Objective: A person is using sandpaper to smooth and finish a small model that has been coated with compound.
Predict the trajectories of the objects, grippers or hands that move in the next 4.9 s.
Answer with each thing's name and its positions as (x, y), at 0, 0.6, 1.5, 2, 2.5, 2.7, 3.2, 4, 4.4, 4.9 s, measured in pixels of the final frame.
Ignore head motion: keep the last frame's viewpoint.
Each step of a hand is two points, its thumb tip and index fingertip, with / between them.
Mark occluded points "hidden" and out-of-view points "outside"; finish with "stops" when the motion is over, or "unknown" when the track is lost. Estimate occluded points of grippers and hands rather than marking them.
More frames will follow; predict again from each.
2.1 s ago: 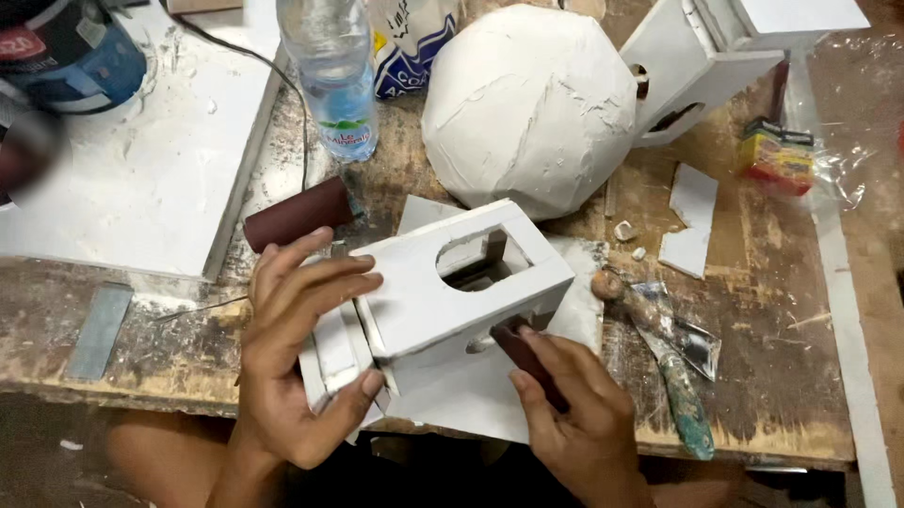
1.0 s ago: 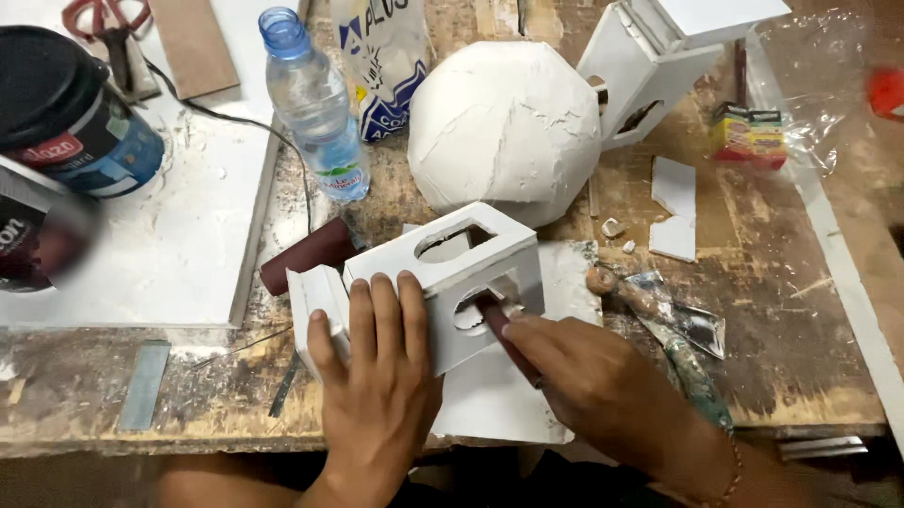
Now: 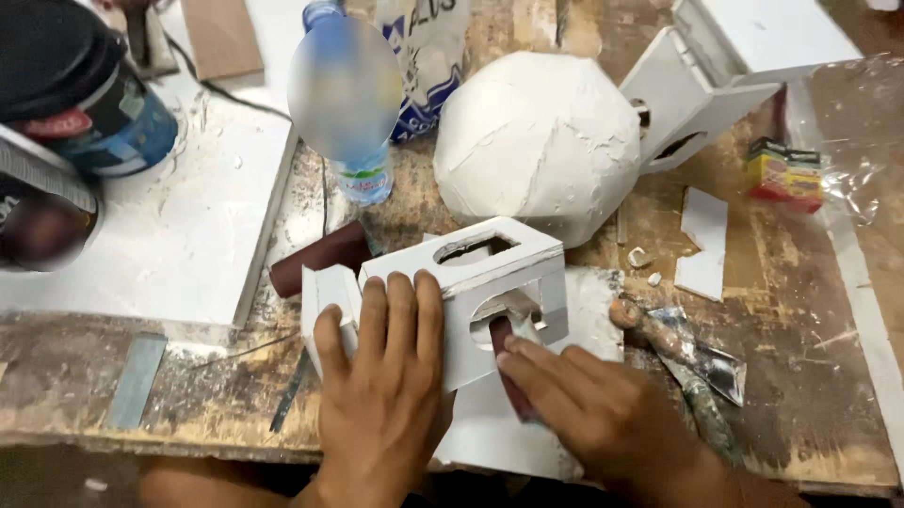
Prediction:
folded maroon sandpaper strip: (510, 364) (512, 360) (514, 343) (516, 379) (517, 350) (514, 347) (527, 351) (513, 378) (632, 345) (529, 332)
left hand: (420, 338)/(417, 274) (420, 342)/(418, 275) (420, 349)/(420, 284) (421, 355)/(420, 289) (420, 356)/(423, 294) (423, 357)/(426, 298) (420, 352)/(426, 290) (418, 353)/(421, 295) (419, 351)/(422, 286) (422, 353)/(425, 288)
right hand: (527, 380)/(506, 347) (537, 385)/(504, 338) (530, 380)/(516, 347) (542, 405)/(515, 364) (527, 385)/(517, 362) (530, 389)/(514, 351) (581, 383)/(522, 343) (539, 400)/(519, 367) (647, 351)/(649, 324) (552, 355)/(553, 331)

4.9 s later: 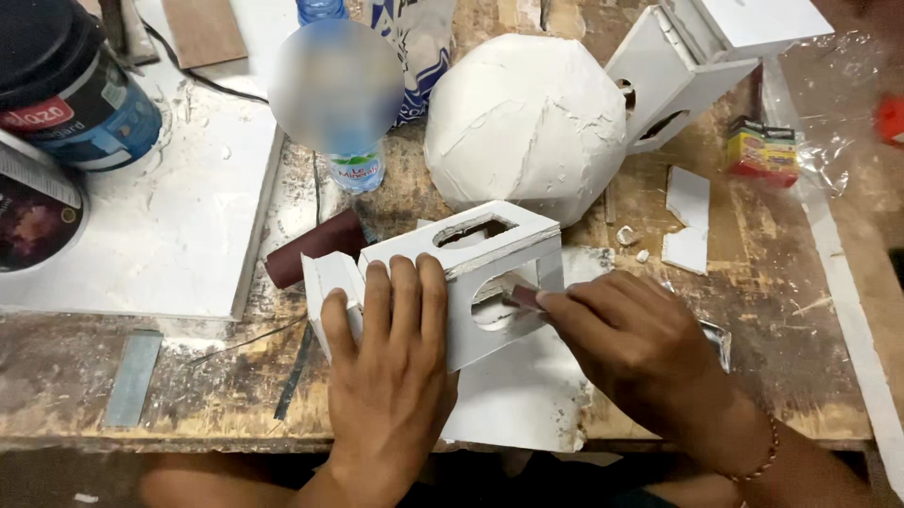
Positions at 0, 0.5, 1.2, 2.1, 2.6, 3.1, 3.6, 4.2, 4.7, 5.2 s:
folded maroon sandpaper strip: (527, 298) (502, 304) (501, 308) (500, 299) (505, 322) (500, 305) (530, 294) (490, 305) (509, 284) (530, 293)
right hand: (549, 319)/(551, 296) (516, 360)/(513, 328) (508, 369)/(504, 333) (518, 357)/(511, 324) (506, 378)/(494, 329) (511, 357)/(502, 336) (575, 332)/(510, 299) (507, 363)/(492, 324) (540, 331)/(527, 318) (543, 300)/(563, 316)

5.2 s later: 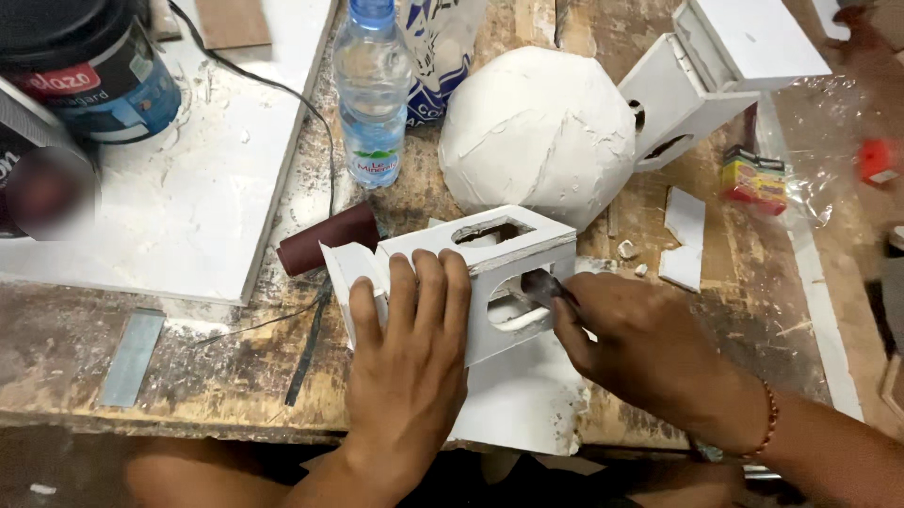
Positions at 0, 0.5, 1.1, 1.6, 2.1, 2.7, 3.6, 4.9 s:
folded maroon sandpaper strip: (548, 291) (540, 274) (514, 290) (523, 283) (525, 282) (528, 281) (554, 320) (537, 302)
right hand: (561, 298)/(580, 314) (566, 286)/(557, 289) (524, 290)/(532, 295) (522, 281)/(554, 303) (515, 280)/(556, 309) (524, 281)/(545, 298) (591, 347)/(556, 305) (524, 290)/(519, 324)

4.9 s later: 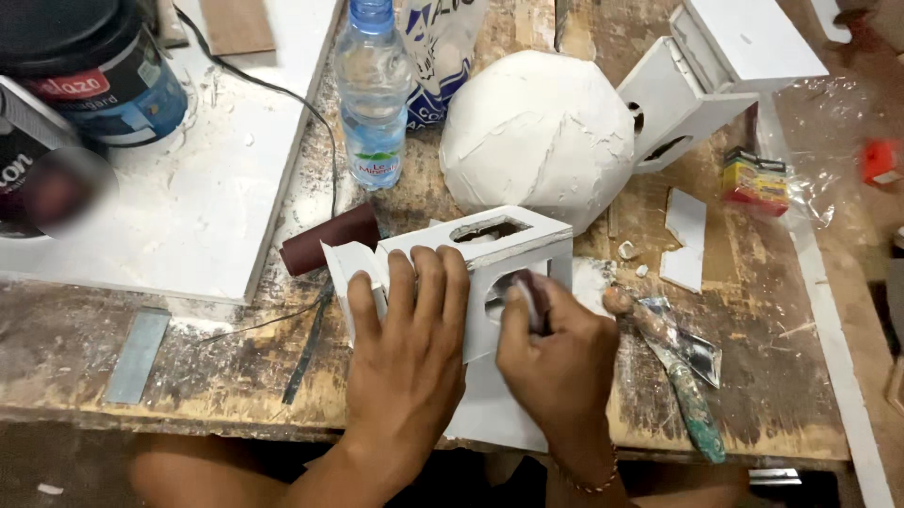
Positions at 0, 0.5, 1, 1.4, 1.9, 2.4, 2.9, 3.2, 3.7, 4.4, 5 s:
white model tower with arched windows: (459, 282) (458, 275) (458, 280) (463, 281) (461, 289) (459, 293) (467, 297) (468, 323) (495, 363) (501, 336) (487, 324)
folded maroon sandpaper strip: (533, 301) (509, 297) (500, 312) (670, 259) (551, 279) (534, 285) (624, 230) (584, 251) (626, 327) (557, 361) (527, 354)
left hand: (437, 309)/(440, 247) (437, 306)/(440, 246) (436, 308)/(438, 249) (440, 310)/(446, 252) (441, 322)/(446, 260) (437, 324)/(442, 258) (395, 359)/(261, 313) (392, 442)/(325, 316) (424, 439)/(356, 282) (429, 428)/(385, 329) (420, 344)/(407, 320)
right hand: (520, 289)/(515, 322) (531, 335)/(495, 307) (549, 337)/(509, 330) (684, 275)/(692, 246) (558, 337)/(542, 291) (563, 329)/(567, 313) (634, 260)/(642, 222) (601, 289)/(600, 258) (642, 348)/(614, 320) (580, 406)/(561, 372) (568, 402)/(532, 359)

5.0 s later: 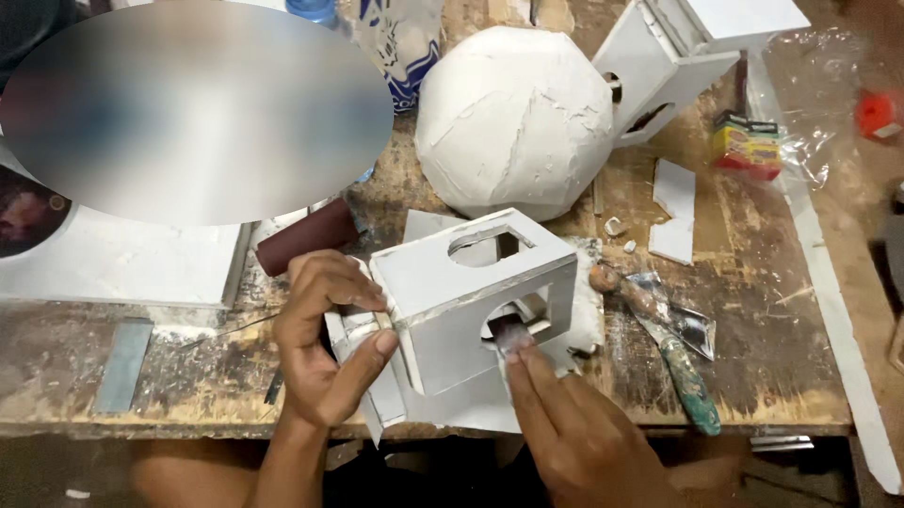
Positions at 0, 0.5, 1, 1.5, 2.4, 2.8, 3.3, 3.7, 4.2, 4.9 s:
white model tower with arched windows: (455, 308) (455, 307) (466, 306) (467, 301) (468, 297) (465, 298) (468, 299) (464, 291) (465, 289) (460, 296)
folded maroon sandpaper strip: (510, 336) (508, 330) (517, 325) (527, 327) (522, 317) (515, 313) (504, 332) (502, 328) (515, 309) (496, 334)
right hand: (553, 381)/(514, 340) (544, 393)/(511, 351) (556, 395)/(521, 344) (608, 394)/(542, 334) (576, 414)/(527, 347) (565, 380)/(521, 328) (539, 408)/(502, 351) (539, 390)/(508, 337) (562, 390)/(520, 337) (538, 384)/(499, 332)

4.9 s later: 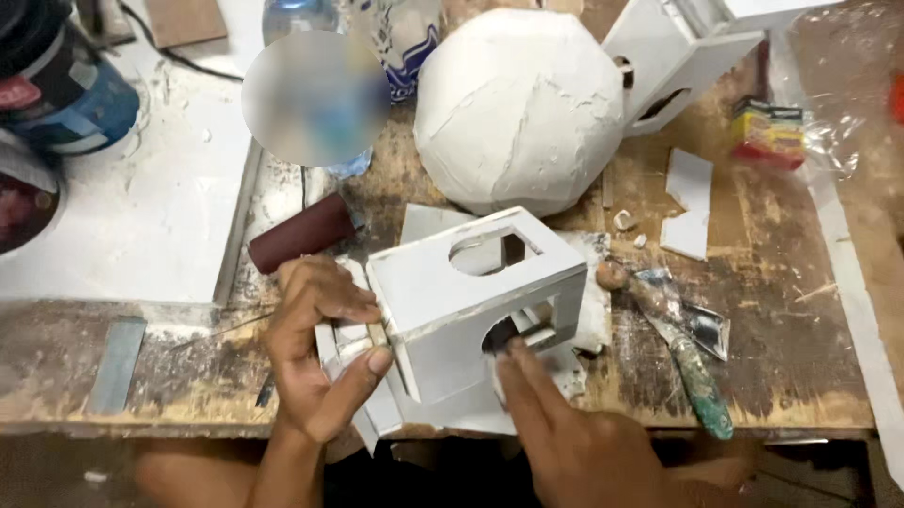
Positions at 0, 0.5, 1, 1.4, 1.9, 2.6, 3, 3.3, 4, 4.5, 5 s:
white model tower with arched windows: (459, 310) (460, 315) (459, 303) (460, 308) (456, 331) (459, 310) (461, 319) (461, 322) (461, 317) (459, 320) (454, 321)
folded maroon sandpaper strip: (500, 343) (505, 340) (503, 328) (507, 335) (513, 350) (502, 346) (506, 344) (515, 337) (530, 337) (513, 334) (503, 345)
left hand: (383, 344)/(374, 312) (387, 350)/(375, 321) (381, 351)/(373, 322) (380, 358)/(369, 328) (381, 361)/(373, 331) (381, 356)/(372, 324) (381, 362)/(369, 330) (380, 371)/(368, 335) (380, 348)/(371, 320) (376, 355)/(366, 327) (373, 341)/(362, 314)
right hand: (543, 396)/(503, 341) (555, 396)/(525, 368) (552, 401)/(506, 356) (557, 406)/(509, 358) (553, 411)/(522, 362) (570, 405)/(512, 365) (557, 411)/(515, 367) (553, 409)/(523, 375) (610, 406)/(543, 354) (526, 408)/(510, 359) (557, 402)/(518, 345)

